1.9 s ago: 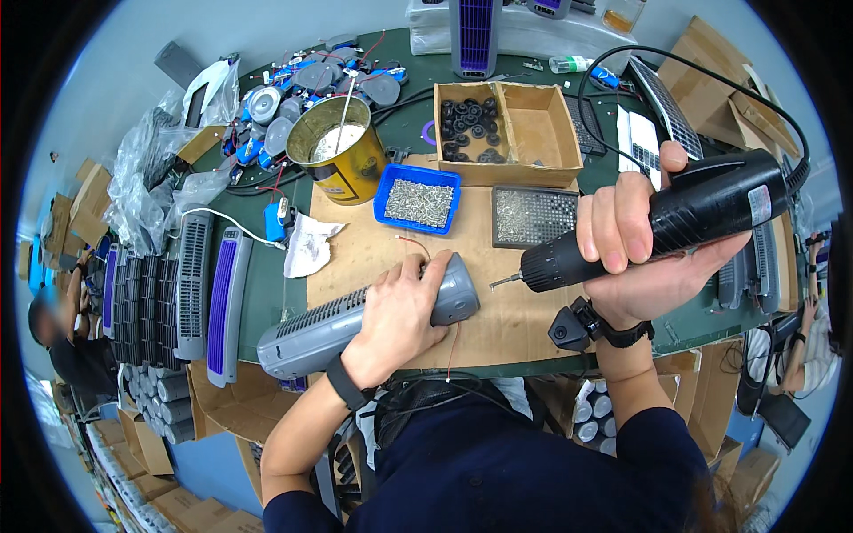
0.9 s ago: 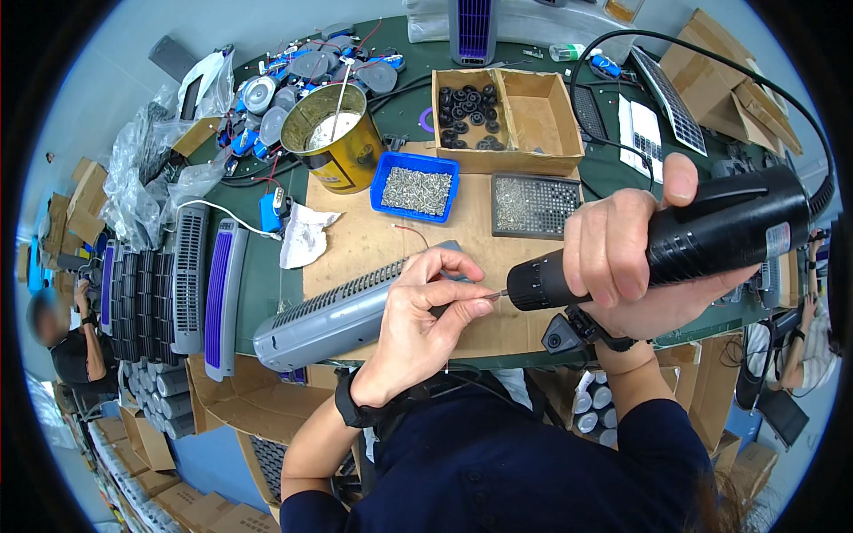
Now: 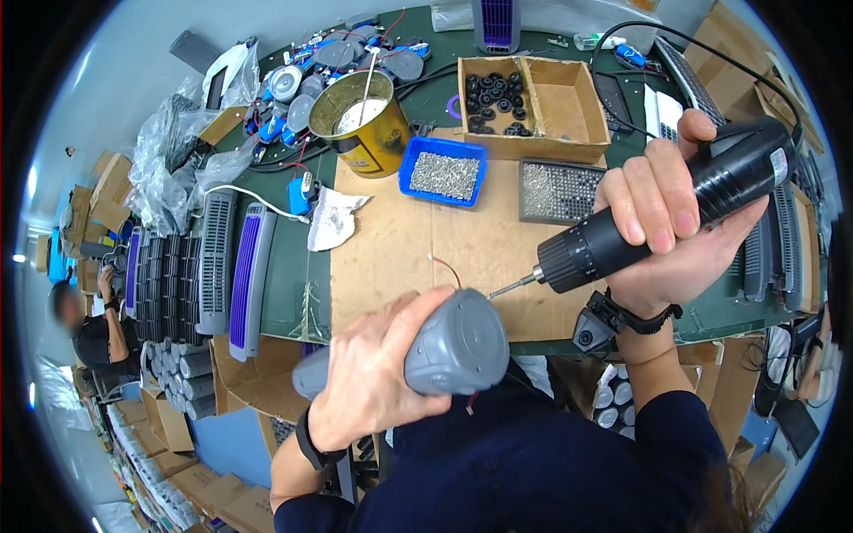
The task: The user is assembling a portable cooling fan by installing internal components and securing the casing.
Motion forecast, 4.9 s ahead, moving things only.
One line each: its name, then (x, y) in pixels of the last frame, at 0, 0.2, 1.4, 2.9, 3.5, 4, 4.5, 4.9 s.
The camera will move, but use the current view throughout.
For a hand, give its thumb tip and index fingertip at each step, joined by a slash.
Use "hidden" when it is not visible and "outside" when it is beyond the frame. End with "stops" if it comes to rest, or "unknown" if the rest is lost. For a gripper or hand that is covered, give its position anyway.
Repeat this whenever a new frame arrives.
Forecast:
black electric screwdriver: (669, 207) (665, 230) (649, 224) (603, 117) (624, 204) (602, 209) (602, 225) (634, 214)
gray fan body with black rotor: (420, 353) (436, 378) (460, 381) (452, 354) (457, 346) (455, 347) (455, 354) (441, 351)
left hand: (438, 381)/(449, 286) (452, 412)/(452, 323) (473, 414)/(474, 323) (466, 390)/(441, 302) (469, 380)/(449, 296) (469, 382)/(448, 296) (467, 383)/(456, 301) (453, 386)/(431, 300)
right hand: (769, 192)/(702, 120) (766, 200)/(695, 134) (743, 196)/(645, 164) (652, 103)/(578, 97) (703, 144)/(616, 114) (686, 147)/(572, 120) (690, 162)/(590, 158) (720, 167)/(641, 149)

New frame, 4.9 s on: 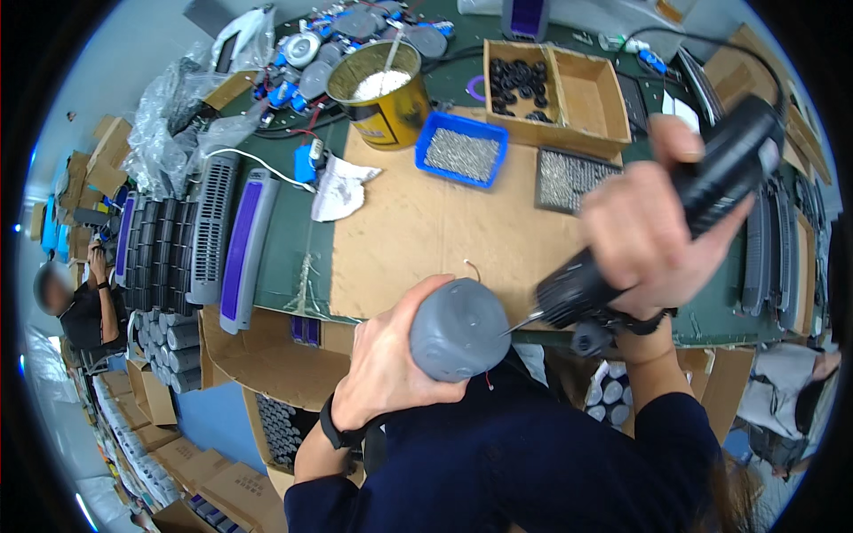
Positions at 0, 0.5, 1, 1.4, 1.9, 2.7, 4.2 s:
black electric screwdriver: (673, 213) (698, 206) (695, 255) (697, 274) stops
gray fan body with black rotor: (454, 333) (242, 338) (490, 271) (498, 272) (504, 277) (504, 271) (519, 266)
gray front cover with purple grille: (247, 249) (247, 249) (247, 249) (247, 249) (247, 249) (247, 249) (357, 332)
left hand: (462, 370)/(450, 279) (188, 379)/(172, 294) (426, 315)/(388, 234) (435, 320)/(390, 230) (407, 342)/(416, 295) (398, 350)/(409, 305) (210, 413)/(304, 324)
right hand: (752, 183)/(693, 154) (693, 222)/(703, 208) (700, 267)/(708, 238) (453, 313)/(446, 300) (446, 334)/(439, 314) (441, 331)/(438, 308) (452, 258)/(452, 212)

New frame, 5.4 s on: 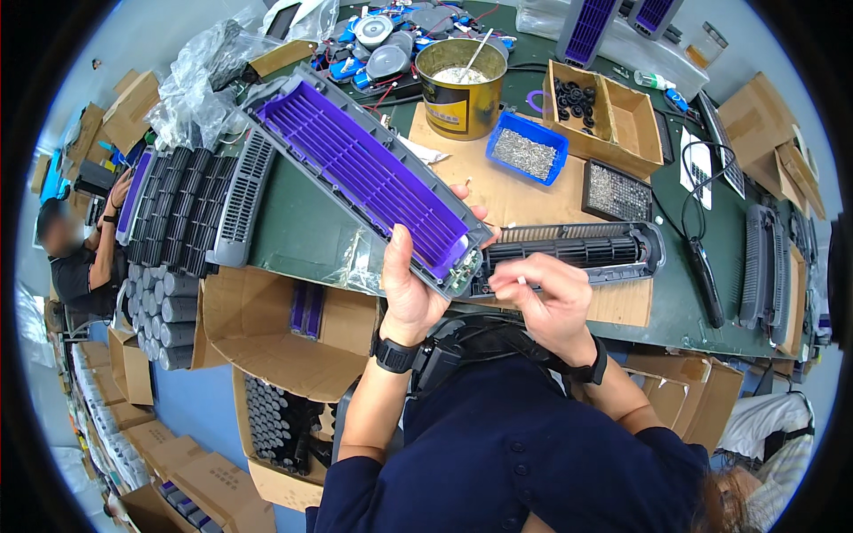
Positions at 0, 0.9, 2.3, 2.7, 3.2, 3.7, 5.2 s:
gray front cover with purple grille: (367, 180) (364, 173) (345, 173) (333, 163) (376, 163) (445, 131) (353, 142)
left hand: (388, 228)/(444, 183) (395, 238)/(452, 185) (433, 272)/(452, 192) (479, 302)/(472, 201) (421, 251)/(452, 180) (479, 267)/(444, 190) (416, 230)/(434, 160)
right hand: (500, 283)/(501, 274) (497, 267)/(483, 257) (486, 268)/(508, 252) (479, 268)/(509, 242) (492, 264)/(489, 238) (494, 267)/(486, 237) (486, 239)/(473, 227)

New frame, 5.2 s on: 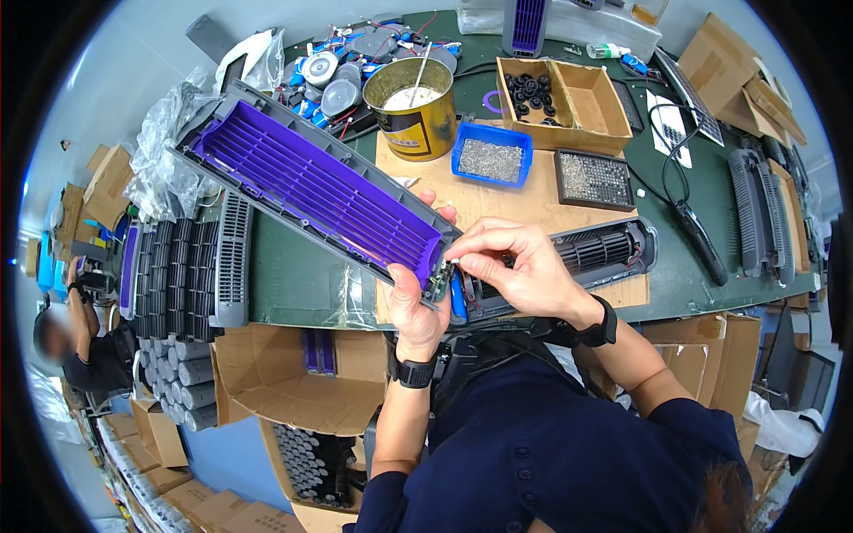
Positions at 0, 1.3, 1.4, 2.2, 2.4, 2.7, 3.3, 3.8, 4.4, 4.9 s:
gray front cover with purple grille: (320, 191) (313, 187) (308, 194) (302, 243) (300, 247) (330, 200) (330, 199) (329, 198) (328, 200) (324, 192)
left hand: (390, 274)/(398, 195) (393, 287)/(391, 197) (375, 286)/(374, 198) (323, 292)/(331, 228) (322, 289)/(332, 229) (372, 268)/(382, 199) unknown
right hand: (465, 261)/(450, 251) (451, 257)/(471, 232) (453, 253)/(469, 230) (466, 276)/(456, 252) (489, 270)/(482, 268) (484, 249)/(472, 235) (467, 286)/(455, 279) (463, 287)/(472, 269) (458, 284)/(471, 264) (454, 285)/(469, 272)

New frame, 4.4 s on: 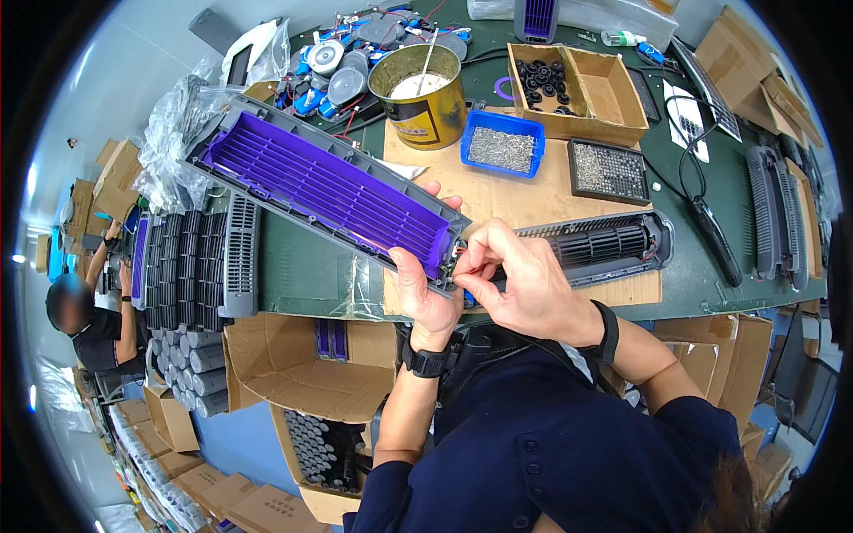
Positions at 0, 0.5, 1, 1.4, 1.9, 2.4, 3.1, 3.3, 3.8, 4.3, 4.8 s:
gray fan body with black rotor: (570, 256) (570, 256) (570, 256) (564, 270) (525, 311) (643, 214) (667, 224) (597, 188) (560, 248) (479, 237) (487, 250)
gray front cover with purple grille: (331, 192) (327, 184) (333, 174) (483, 65) hidden hidden hidden hidden hidden (428, 48) (385, 107)
left hand: (377, 255)/(398, 187) (384, 251)/(406, 187) (423, 242)/(412, 182) (535, 301)/(450, 150) (505, 376)/(536, 220) (585, 303)/(592, 197) (321, 231)/(293, 212) (362, 227)/(336, 214) (527, 251)/outside (447, 280)/(364, 193) (453, 236)/(377, 168)
right hand: (464, 278)/(478, 257) (461, 278)/(475, 266) (470, 275)/(459, 260) (494, 287)/(459, 126) unknown

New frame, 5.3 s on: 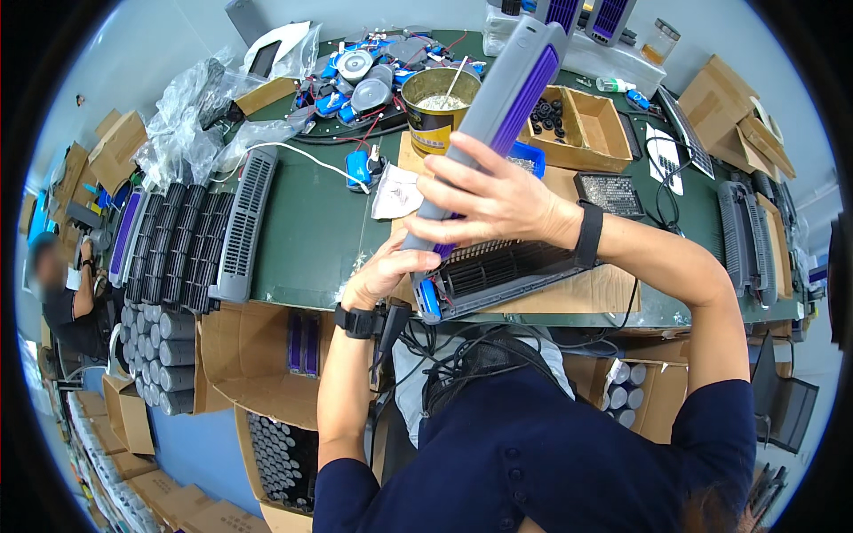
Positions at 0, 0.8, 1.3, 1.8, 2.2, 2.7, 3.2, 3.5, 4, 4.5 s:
gray fan body with black rotor: (504, 274) (520, 266) (520, 263) (496, 239) (488, 246) (274, 235) (251, 274) (255, 272) (249, 271) (252, 253)
gray front cover with purple grille: (493, 133) (523, 239) (519, 228) (498, 274) (489, 283) (271, 282) (254, 281) (256, 280) (253, 280) (260, 269)
white charging cable: (307, 156) (307, 156) (307, 156) (307, 156) (307, 156) (307, 156) (298, 151) (287, 151) (281, 160) (274, 154)
left hand: (435, 260)/(443, 218) (471, 302)/(429, 211) (474, 294)/(428, 204) (424, 290)/(401, 238) (426, 288)/(395, 216) (320, 281)/(291, 210) (279, 259)/(252, 253) (287, 258)/(255, 253) (289, 255)/(256, 246) (301, 247)/(264, 244)
right hand: (447, 209)/(410, 222) (538, 273)/(479, 208) (525, 276)/(482, 191) (581, 296)/(549, 215) (561, 304)/(545, 240) (377, 282)/(364, 216) (364, 189)/(369, 181) (333, 193)/(339, 192) (333, 204)/(336, 198) (342, 197)/(343, 202)

